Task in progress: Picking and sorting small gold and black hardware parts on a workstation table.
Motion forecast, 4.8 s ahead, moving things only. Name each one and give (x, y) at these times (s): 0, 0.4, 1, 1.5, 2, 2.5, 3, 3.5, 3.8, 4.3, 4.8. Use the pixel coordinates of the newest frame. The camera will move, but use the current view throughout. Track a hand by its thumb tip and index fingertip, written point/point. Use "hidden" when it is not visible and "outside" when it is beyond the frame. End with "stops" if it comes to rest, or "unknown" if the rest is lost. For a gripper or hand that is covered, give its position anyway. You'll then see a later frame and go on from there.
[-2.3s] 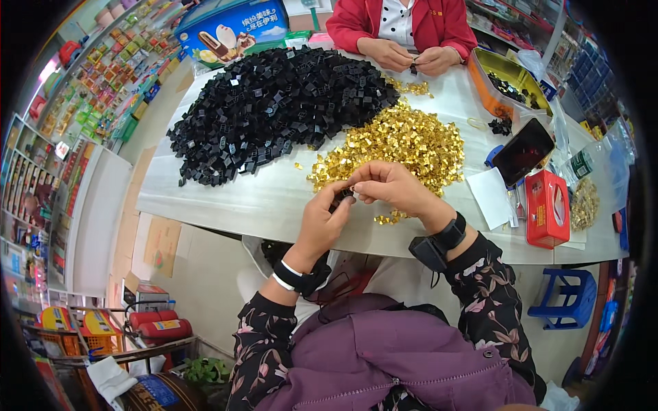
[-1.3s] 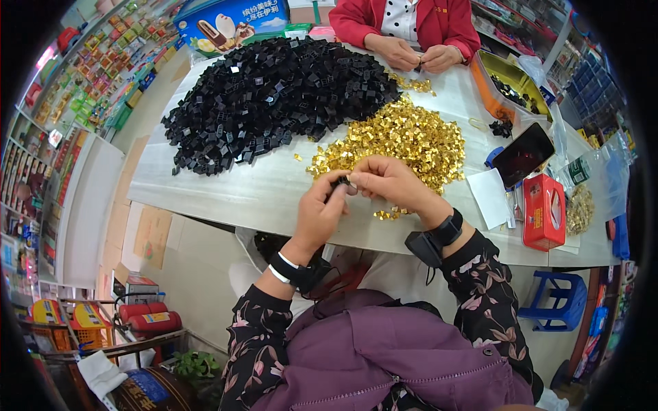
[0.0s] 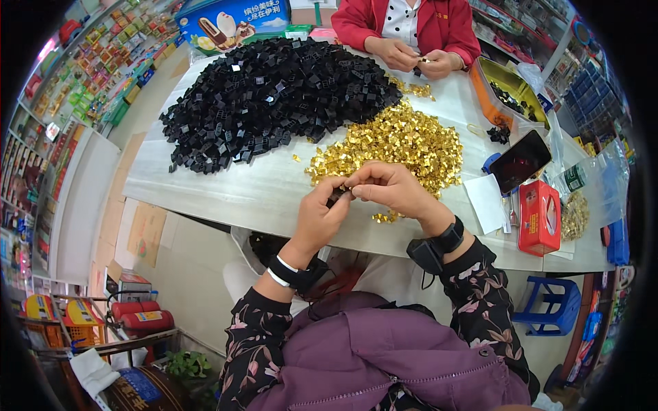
small black plastic piece: (337, 192) (337, 194) (348, 193) (340, 189) (340, 194) (337, 185) (339, 187) (341, 192) (327, 169) hidden hidden
left hand: (347, 195)/(349, 182) (348, 197)/(350, 182) (350, 200)/(351, 185) (346, 195)/(349, 182) (347, 196)/(350, 183) (341, 192)/(344, 178) (344, 194)/(346, 179) (346, 199)/(350, 184) (324, 170)/(329, 167) (322, 131)/(312, 119) (322, 134)/(314, 120)
right hand: (357, 191)/(350, 185) (358, 187)/(350, 180) (358, 188)/(353, 179) (358, 181)/(350, 175) (358, 182)/(358, 185) (360, 178)/(361, 179) (358, 178)/(358, 184) (354, 187)/(358, 194) (354, 187)/(356, 187) (356, 197)/(358, 190) (361, 196)/(365, 192)

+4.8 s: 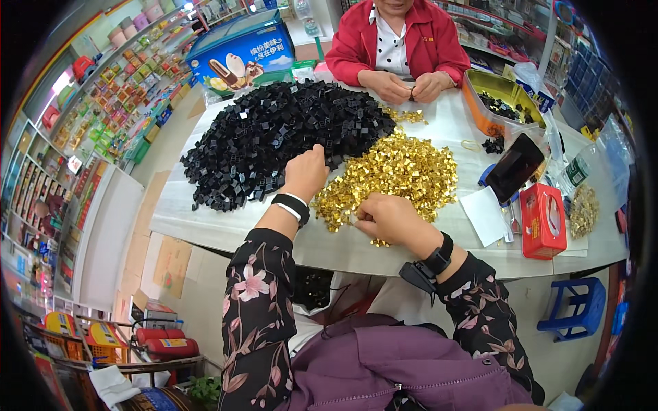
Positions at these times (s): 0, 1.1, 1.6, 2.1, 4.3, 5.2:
small black plastic piece: hidden (340, 221) (343, 225) (319, 209) (338, 222) (341, 222)
left hand: (326, 169)/(317, 158) (345, 228)/(344, 216) (346, 230)/(348, 218) (326, 213)/(328, 204) (343, 230)/(346, 215) (344, 228)/(345, 214)
right hand: (362, 223)/(366, 220) (354, 213)/(349, 210) (353, 222)/(358, 223) (352, 217)/(356, 216) (348, 216)/(352, 223) (349, 217)/(352, 223)

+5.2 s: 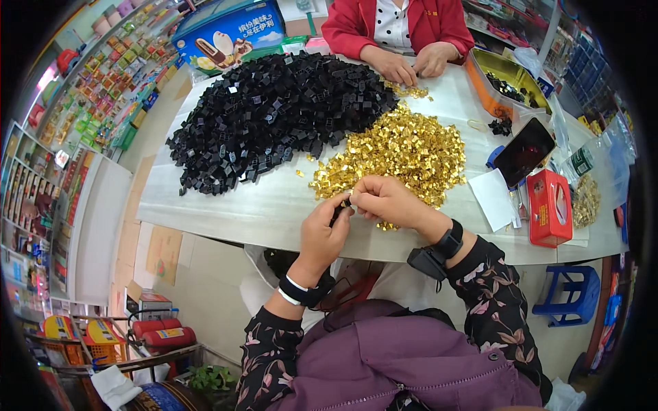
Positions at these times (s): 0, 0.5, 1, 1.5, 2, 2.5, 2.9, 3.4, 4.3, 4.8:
small black plastic piece: (342, 204) (344, 209) (318, 195) hidden hidden hidden hidden hidden hidden hidden
small black plastic piece: hidden hidden hidden hidden (327, 134) (341, 202) (342, 206) (343, 203) (337, 195) (344, 202)
left hand: (345, 211)/(346, 196) (347, 214)/(351, 199) (314, 193)/(323, 190) (332, 140)/(322, 136) (331, 141)/(323, 130) (344, 205)/(349, 192) (346, 212)/(349, 199) (346, 209)/(349, 194) (343, 200)/(340, 185) (351, 210)/(351, 191)
right hand: (352, 199)/(355, 205) (354, 203)/(360, 210) (357, 199)/(362, 194) (360, 200)/(362, 197) (360, 195)/(357, 188) (356, 197)/(347, 194) (352, 202)/(358, 208) (352, 201)/(357, 209) (376, 201)/(373, 195) (357, 197)/(356, 195)

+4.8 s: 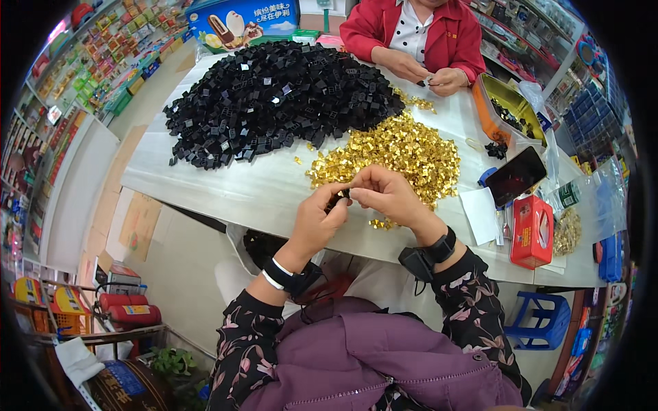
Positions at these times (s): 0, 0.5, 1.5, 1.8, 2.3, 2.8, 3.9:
left hand: (345, 204)/(348, 185) (343, 204)/(347, 189) (267, 244)/(271, 236) (288, 332)/(306, 315) outside outside (470, 306)/(458, 266)
right hand: (355, 191)/(354, 189) (357, 192)/(357, 195) (365, 169)/(359, 175) (380, 170)/(377, 176) (364, 172)/(363, 176) (358, 176)/(359, 176) (364, 175)/(365, 174)

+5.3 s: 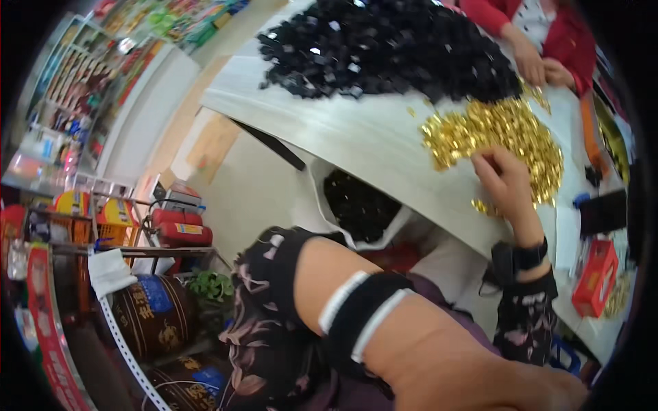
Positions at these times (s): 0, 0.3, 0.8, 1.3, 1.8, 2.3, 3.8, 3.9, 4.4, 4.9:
left hand: (248, 396)/(279, 351) (192, 398)/(218, 358) (303, 335)/(343, 303) (302, 347)/(346, 312) (323, 336)/(371, 305) (314, 335)/(372, 295) unknown
right hand: (477, 161)/(478, 160) (478, 160)/(478, 159) (469, 165)/(470, 161) (468, 167)/(469, 163) (464, 165)/(465, 160) (464, 163)/(467, 159) (487, 210)/(494, 180) (482, 219)/(490, 183) (452, 150)/(455, 127) (459, 169)/(459, 162)

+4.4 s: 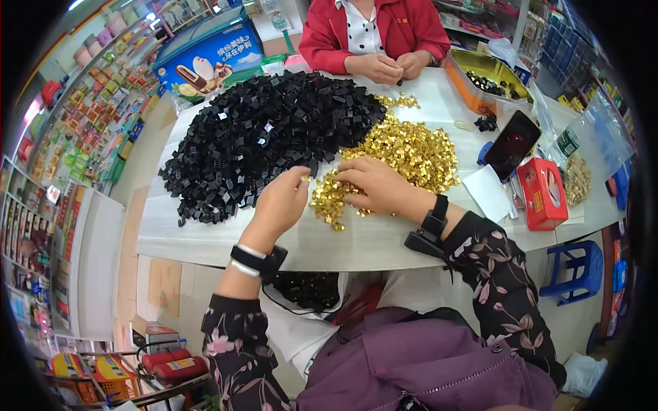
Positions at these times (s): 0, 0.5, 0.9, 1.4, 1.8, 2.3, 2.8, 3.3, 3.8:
small black plastic piece: hidden hidden hidden (298, 184) (336, 215) (343, 210) (347, 212) (335, 207) (330, 212)
left hand: (306, 185)/(308, 173) (320, 175)/(316, 166) (318, 180)/(315, 173) (305, 193)/(303, 178) (341, 220)/(342, 208) (347, 216)/(347, 202) (348, 219)/(351, 205) (341, 213)/(341, 202) (342, 211)/(335, 198)
right hand: (348, 201)/(341, 181) (361, 214)/(359, 207) (362, 207)/(361, 201) (363, 211)/(363, 206) (360, 199)/(361, 196) (357, 200)/(358, 206) (358, 210)/(360, 214) (357, 204)/(359, 205) (361, 207)/(362, 199)

